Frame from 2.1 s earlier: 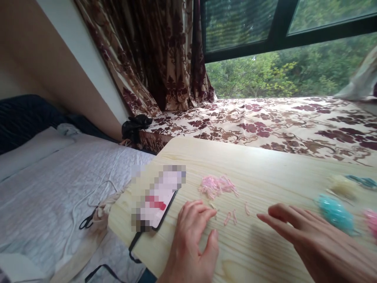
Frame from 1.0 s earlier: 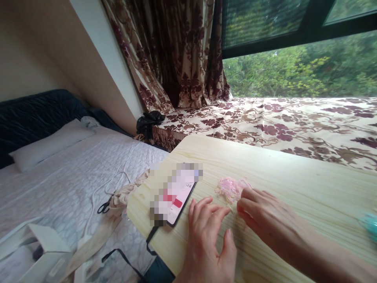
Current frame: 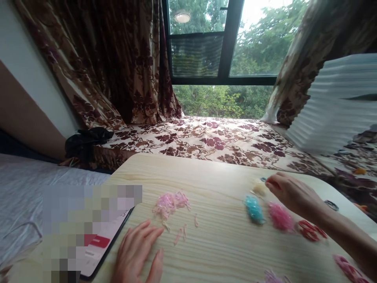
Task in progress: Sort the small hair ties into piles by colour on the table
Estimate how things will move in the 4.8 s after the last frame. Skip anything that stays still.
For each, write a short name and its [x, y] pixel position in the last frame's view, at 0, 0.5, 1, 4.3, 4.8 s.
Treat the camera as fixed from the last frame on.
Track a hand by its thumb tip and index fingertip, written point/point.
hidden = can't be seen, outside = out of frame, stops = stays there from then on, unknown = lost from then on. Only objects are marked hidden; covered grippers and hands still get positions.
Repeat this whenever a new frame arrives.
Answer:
right hand: [269, 180]/[268, 188] [273, 178]/[272, 187] [183, 221]/[183, 232] [266, 176]/[266, 173] [257, 178]/[257, 174]

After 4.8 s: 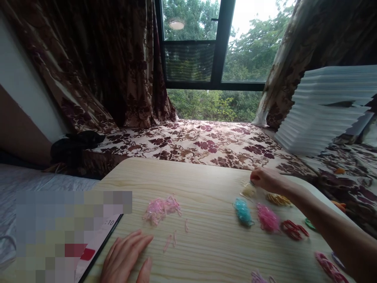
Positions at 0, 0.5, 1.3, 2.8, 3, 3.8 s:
right hand: [248, 181]/[247, 177] [254, 179]/[255, 175] [266, 191]/[267, 195] unknown

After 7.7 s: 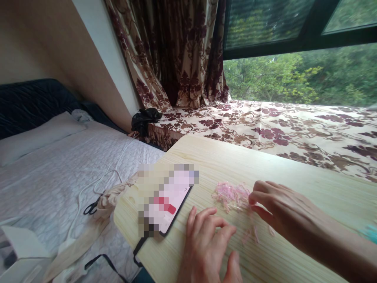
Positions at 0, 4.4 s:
left hand: [221, 248]/[237, 230] outside

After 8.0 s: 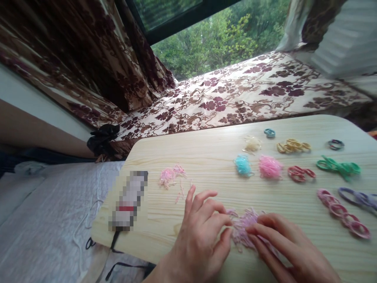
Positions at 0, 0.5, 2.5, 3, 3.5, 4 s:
pile of small lilac hair ties: [246, 228] [253, 230] [256, 233] [250, 226] stops
left hand: [220, 222]/[231, 227] [188, 217]/[197, 214] [229, 229]/[244, 220] [163, 204]/[168, 196] [157, 208]/[163, 198] unknown
right hand: [255, 235]/[244, 229] [288, 169]/[282, 173] unknown

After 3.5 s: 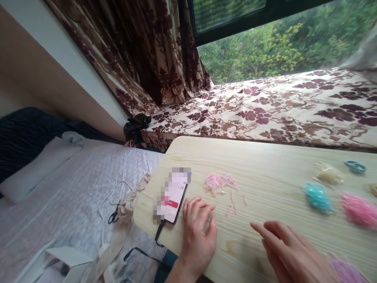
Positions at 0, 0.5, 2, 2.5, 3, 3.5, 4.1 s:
small lilac hair tie: hidden hidden [232, 182] [256, 196] [322, 245] hidden hidden
right hand: [266, 241]/[248, 225] [243, 219]/[224, 206] [232, 178]/[234, 185] [255, 190]/[262, 207] [321, 240]/[330, 259] [354, 262]/[352, 267] [253, 192]/[235, 186]

